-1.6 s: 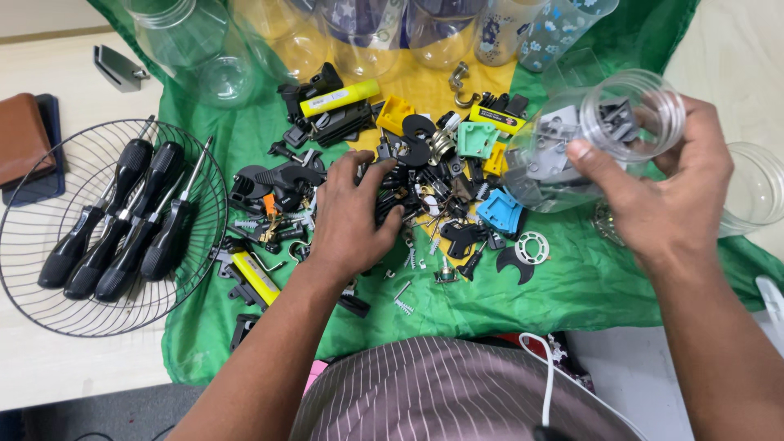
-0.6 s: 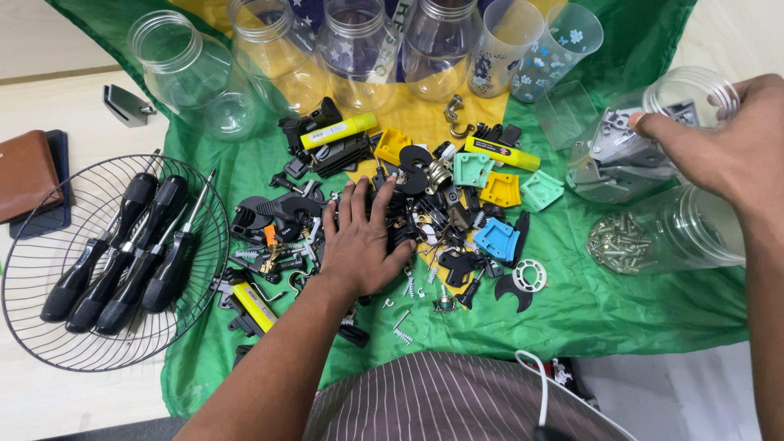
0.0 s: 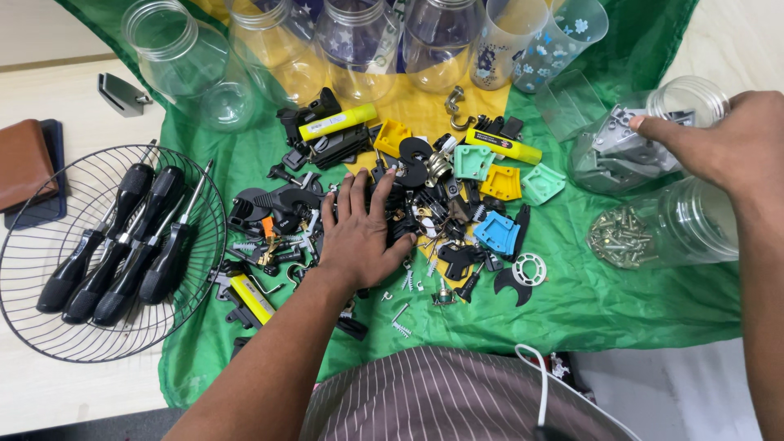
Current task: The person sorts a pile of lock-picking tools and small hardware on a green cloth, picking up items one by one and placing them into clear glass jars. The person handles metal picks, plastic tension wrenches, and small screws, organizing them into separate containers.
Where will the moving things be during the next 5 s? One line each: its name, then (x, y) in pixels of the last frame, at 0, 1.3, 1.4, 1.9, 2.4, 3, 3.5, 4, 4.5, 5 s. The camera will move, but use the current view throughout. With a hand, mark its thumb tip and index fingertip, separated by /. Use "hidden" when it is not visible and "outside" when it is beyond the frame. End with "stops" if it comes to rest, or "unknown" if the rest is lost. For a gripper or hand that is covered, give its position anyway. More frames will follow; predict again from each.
small clear plastic box: (570, 105) (570, 105) (570, 105) (570, 105) (570, 105) (570, 105) (556, 108) (542, 109) (450, 125) (391, 179)
yellow highlighter with black label: (503, 146) (477, 142) (489, 146) (475, 140) (506, 146) (500, 148) (509, 147) stops
left hand: (411, 240)/(387, 169) (411, 241)/(371, 180) (411, 240)/(371, 179) (410, 240)/(373, 178) (409, 243)/(372, 179) (408, 243)/(372, 181) (404, 249)/(371, 180) (403, 248)/(371, 178) (409, 240)/(372, 174) (384, 229)/(344, 165)
right hand: (643, 127)/(716, 131) (468, 183)/(470, 162) (481, 161)/(484, 142) (456, 166)/(465, 128) (436, 199)/(447, 149) (468, 177)/(476, 140) (517, 142)/(547, 132) (513, 141)/(548, 128) (448, 180)/(462, 150) (419, 225)/(416, 200)

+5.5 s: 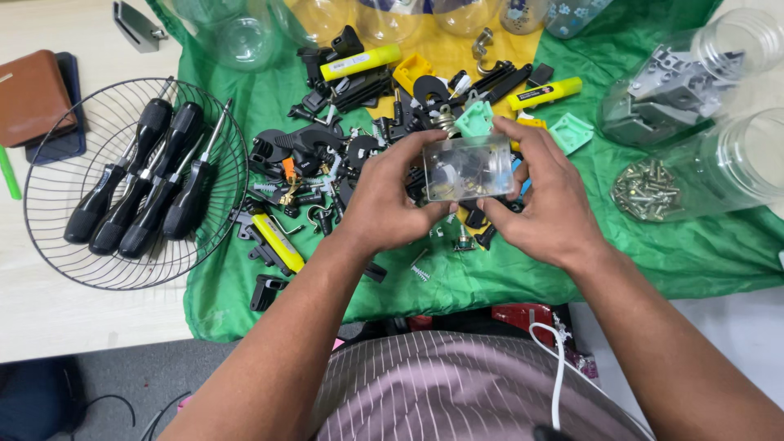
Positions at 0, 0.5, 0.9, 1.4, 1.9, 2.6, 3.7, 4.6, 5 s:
small clear plastic box: (469, 169) (618, 162) (602, 187) (604, 201) (600, 200) (609, 194) (609, 194) (620, 218) (623, 217)
blue plastic bracket: (525, 192) (525, 192) (528, 178) (488, 184) (486, 181) hidden (496, 184) (552, 178) (552, 178)
left hand: (447, 204)/(440, 129) (554, 269)/(580, 233) (513, 255)/(549, 228) (478, 256)/(501, 232) (502, 252)/(510, 224) (509, 183)/(506, 163) (466, 183)/(469, 169) (639, 184)/(641, 171) (622, 198)/(625, 187)
right hand: (487, 203)/(497, 131) (606, 193)/(664, 163) (592, 218)/(643, 190) (576, 229)/(642, 204) (563, 227)/(641, 193) (552, 222)/(560, 213) (503, 180)/(499, 171) (661, 210)/(685, 208) (669, 222)/(682, 222)

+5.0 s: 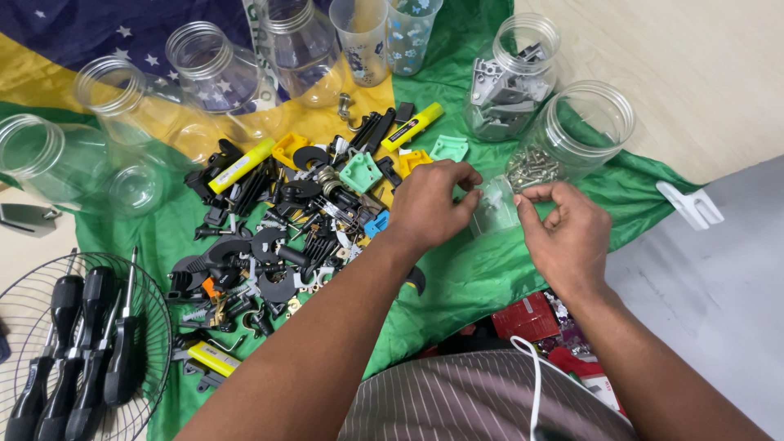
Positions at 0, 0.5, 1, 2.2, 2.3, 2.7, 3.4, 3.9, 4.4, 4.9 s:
small clear plastic box: (495, 205) hidden hidden (479, 203) (479, 204) (486, 207) (478, 205) stops
yellow highlighter with black label: (412, 126) (412, 126) (412, 126) (412, 126) (412, 126) (412, 126) (412, 126) (412, 126) (402, 104) (413, 100)
left hand: (474, 197)/(474, 185) (391, 225)/(388, 214) (371, 259)/(365, 250) (389, 223)/(393, 218) (390, 225)/(392, 219) (462, 202)/(454, 195) (425, 164)/(417, 159) (399, 148)/(393, 130) (391, 149)/(394, 149) (385, 149)/(391, 145)
right hand: (518, 200)/(528, 196) (441, 196)/(447, 187) (403, 204)/(412, 194) (493, 192)/(498, 188) (494, 190)/(500, 186) (507, 192)/(504, 196) (487, 192)/(484, 191) (449, 165)/(449, 152) (417, 127)/(419, 116) (413, 119)/(416, 107)

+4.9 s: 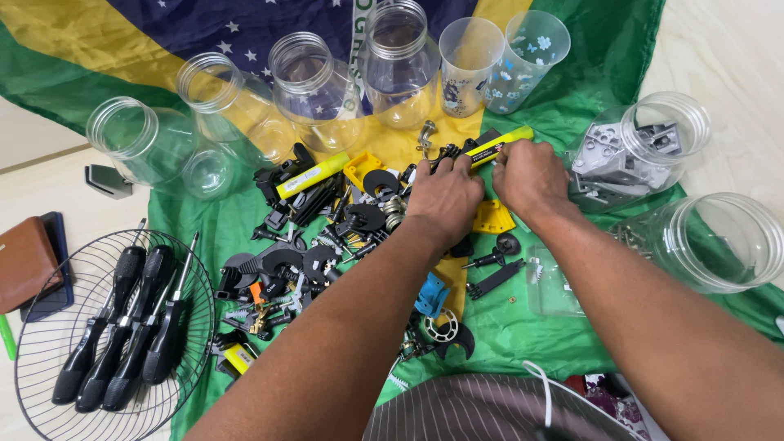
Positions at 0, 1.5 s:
small clear plastic box: (556, 282) (543, 290)
yellow highlighter with black label: (497, 147) (497, 175)
left hand: (462, 203)/(468, 198) (511, 289)/(522, 272)
right hand: (496, 174)/(502, 161) (567, 282)/(571, 271)

